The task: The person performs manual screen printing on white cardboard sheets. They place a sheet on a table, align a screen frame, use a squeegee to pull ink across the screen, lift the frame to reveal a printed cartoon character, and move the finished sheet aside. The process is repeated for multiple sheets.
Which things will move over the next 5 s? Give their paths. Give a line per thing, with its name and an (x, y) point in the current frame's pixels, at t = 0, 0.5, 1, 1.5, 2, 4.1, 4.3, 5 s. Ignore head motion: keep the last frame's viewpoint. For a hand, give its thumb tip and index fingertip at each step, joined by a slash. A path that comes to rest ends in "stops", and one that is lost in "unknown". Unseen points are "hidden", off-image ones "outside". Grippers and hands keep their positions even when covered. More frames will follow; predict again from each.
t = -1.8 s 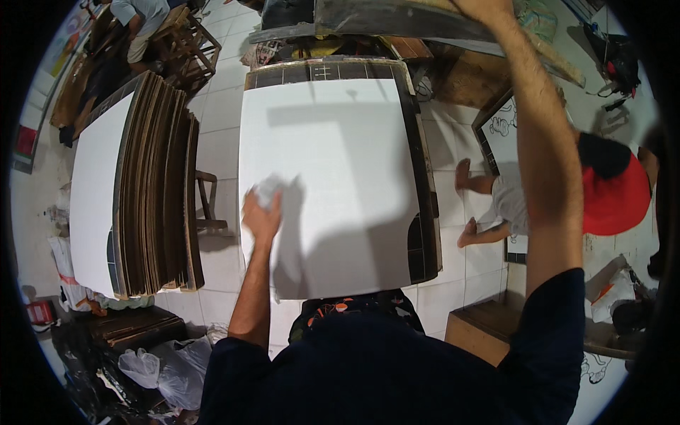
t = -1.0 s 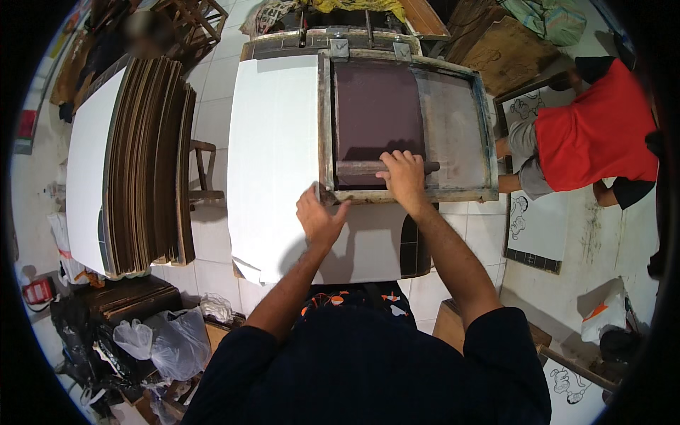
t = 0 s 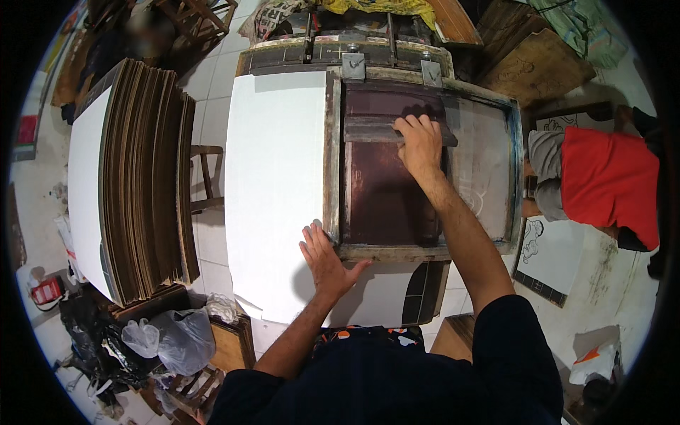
wooden screen printing frame: (423, 168) (422, 170) (427, 171) (430, 176) (424, 171) hidden (495, 2) (514, 50)
wooden squeegee: (399, 133) (400, 120) (398, 240) (403, 225) (406, 144) hidden hidden hidden
white sheet on backing board: (314, 197) (314, 197) (314, 197) (314, 197) (314, 197) (349, 251) (339, 286) outside
left hand: (370, 261)/(317, 227) (369, 260)/(317, 226) (362, 252)/(319, 219) (345, 255)/(316, 219) (346, 259)/(315, 226) (326, 254)/(310, 232) (322, 251)/(305, 228) (120, 275)/(114, 268)
right hand: (400, 134)/(397, 122) (400, 127)/(397, 112) (400, 248)/(395, 237) (401, 227)/(402, 218) (403, 147)/(405, 136) unknown

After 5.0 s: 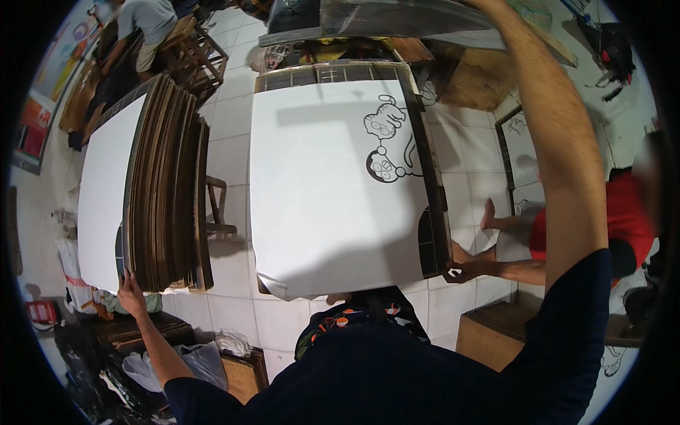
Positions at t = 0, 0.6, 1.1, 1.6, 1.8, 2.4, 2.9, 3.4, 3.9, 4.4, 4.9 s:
wooden screen printing frame: (414, 23) (377, 14) (393, 8) (402, 11) (409, 4) (413, 1) (434, 104) (419, 136) (406, 142) (402, 145) (403, 150)
wooden squeegee: hidden outside outside outside outside (430, 56) (439, 121) (403, 172) (396, 170) (380, 104) (382, 111)
white sheet on backing board: (108, 191) (134, 219) (206, 215) (331, 195) (340, 183) (340, 182) (324, 187) stops
left hand: (131, 275)/(124, 270) (162, 272)/(155, 258) (164, 317)/(177, 324) (249, 258)/(249, 269) (268, 249)/(256, 254) (266, 245)/(249, 251) (334, 144)/(355, 137) (335, 202)/(355, 197) (363, 221)/(331, 193) (365, 228)/(330, 198) (360, 233)/(330, 202)
right hand: outside outside outside outside outside outside (399, 123)/(425, 106) (386, 181)/(399, 165) (389, 178)/(392, 166) (376, 110)/(378, 101) (385, 116)/(378, 107)

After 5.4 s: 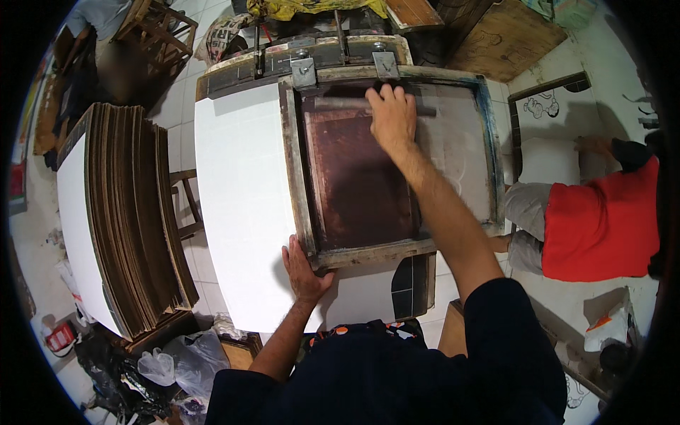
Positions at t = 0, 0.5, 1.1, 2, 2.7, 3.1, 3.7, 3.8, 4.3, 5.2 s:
wooden screen printing frame: (391, 166) (394, 162) (393, 162) (395, 165) (398, 168) (394, 163) (393, 165) (394, 173) (410, 132) outside
wooden squeegee: (374, 106) (358, 85) (354, 86) (377, 237) (383, 218) (375, 164) (381, 232) (382, 251) (442, 59) hidden
white sheet on backing board: (287, 202) (287, 202) (287, 202) (287, 202) (287, 202) (287, 202) (287, 202) (287, 202) (287, 202) (337, 160)
left hand: (334, 265)/(297, 240) (336, 266)/(298, 239) (336, 267)/(298, 239) (332, 256)/(299, 229) (332, 257)/(291, 232) (335, 262)/(294, 234) (334, 263)/(296, 235) (336, 264)/(293, 236) (209, 275)/(169, 257) (272, 272)/(270, 263)
right hand: (378, 117)/(370, 98) (360, 100)/(351, 83) (358, 97)/(350, 82) (385, 246)/(376, 238) (379, 225)/(377, 210) (370, 170)/(368, 158) (391, 242)/(379, 227) (386, 264)/(381, 249) (437, 122)/(524, 79) unknown

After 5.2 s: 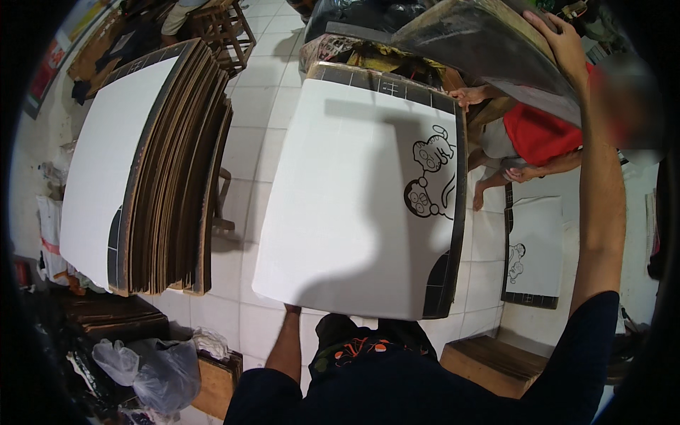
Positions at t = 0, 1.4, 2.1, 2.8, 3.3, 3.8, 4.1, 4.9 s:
wooden screen printing frame: (483, 51) (464, 62) (484, 43) (491, 63) (503, 58) (501, 50) (489, 61) (457, 176)
wooden squeegee: (540, 19) (514, 22) outside (503, 10) hidden hidden hidden (439, 214)
white sheet on backing board: (367, 193) (545, 206) stops
white sheet on backing board: (112, 170) (110, 170) (111, 168) (235, 200) (351, 214) (350, 201) (350, 204) (339, 206)
left hand: (299, 278)/(295, 270) (171, 291)/(158, 287) (140, 269)/(140, 238) (177, 324)/(188, 332) (255, 268)/(248, 277) (276, 262)/(245, 262) (273, 258)/(241, 260) (368, 216)/(385, 218)
right hand: (528, 18)/(542, 22) (528, 30)/(538, 23) (511, 3)/(521, 5) (506, 23)/(521, 16) (514, 10)/(531, 16) outside outside (419, 219)/(437, 205)

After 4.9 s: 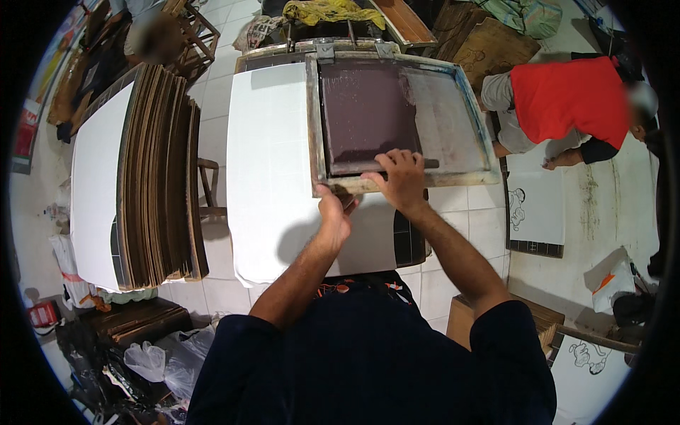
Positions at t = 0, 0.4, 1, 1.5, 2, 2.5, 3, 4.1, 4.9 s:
wooden screen printing frame: (402, 123) (392, 126) (389, 127) (388, 130) (388, 129) (388, 129) (392, 128) (389, 125) (413, 29)
wooden squeegee: (385, 166) (378, 164) (361, 71) (358, 72) (359, 70) (376, 174) (379, 168) (374, 132) hidden
left hand: (315, 180)/(338, 178) (345, 204)/(310, 177) (347, 214)/(310, 185) (346, 219)/(309, 186) (346, 219)/(311, 185) (347, 210)/(311, 180) (335, 206)/(308, 175) (338, 210)/(307, 179) (143, 174)/(131, 163)
right hand: (364, 174)/(380, 157) (369, 169)/(372, 159) (355, 79)/(359, 70) (360, 78)/(357, 69) (358, 78)/(357, 69) (378, 177)/(371, 165) (377, 170)/(373, 159) (378, 140)/(374, 130) outside

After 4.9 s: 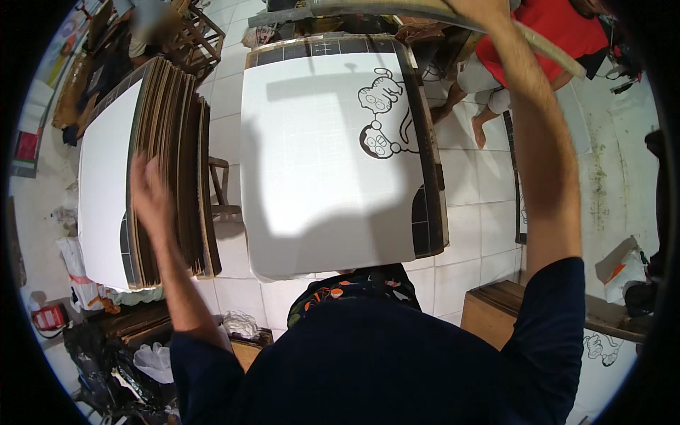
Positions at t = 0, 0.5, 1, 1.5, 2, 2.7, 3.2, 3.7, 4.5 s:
wooden screen printing frame: (425, 15) outside outside outside outside outside outside (415, 19) (405, 113)
wooden squeegee: hidden hidden outside outside outside hidden hidden hidden (394, 151)
white sheet on backing board: (107, 178) (109, 186) (152, 208) (209, 190) (321, 163) (334, 154) (333, 154) (326, 155) (326, 155)
left hand: (155, 163)/(142, 153) (143, 274)/(135, 261) (178, 264)/(166, 250) (175, 301)/(187, 311) (236, 229)/(230, 238) (262, 220)/(238, 228) (259, 217)/(238, 227) (311, 134)/(300, 117) (359, 196)/(324, 164)
right hand: outside outside outside outside outside outside outside outside (384, 158)/(387, 146)

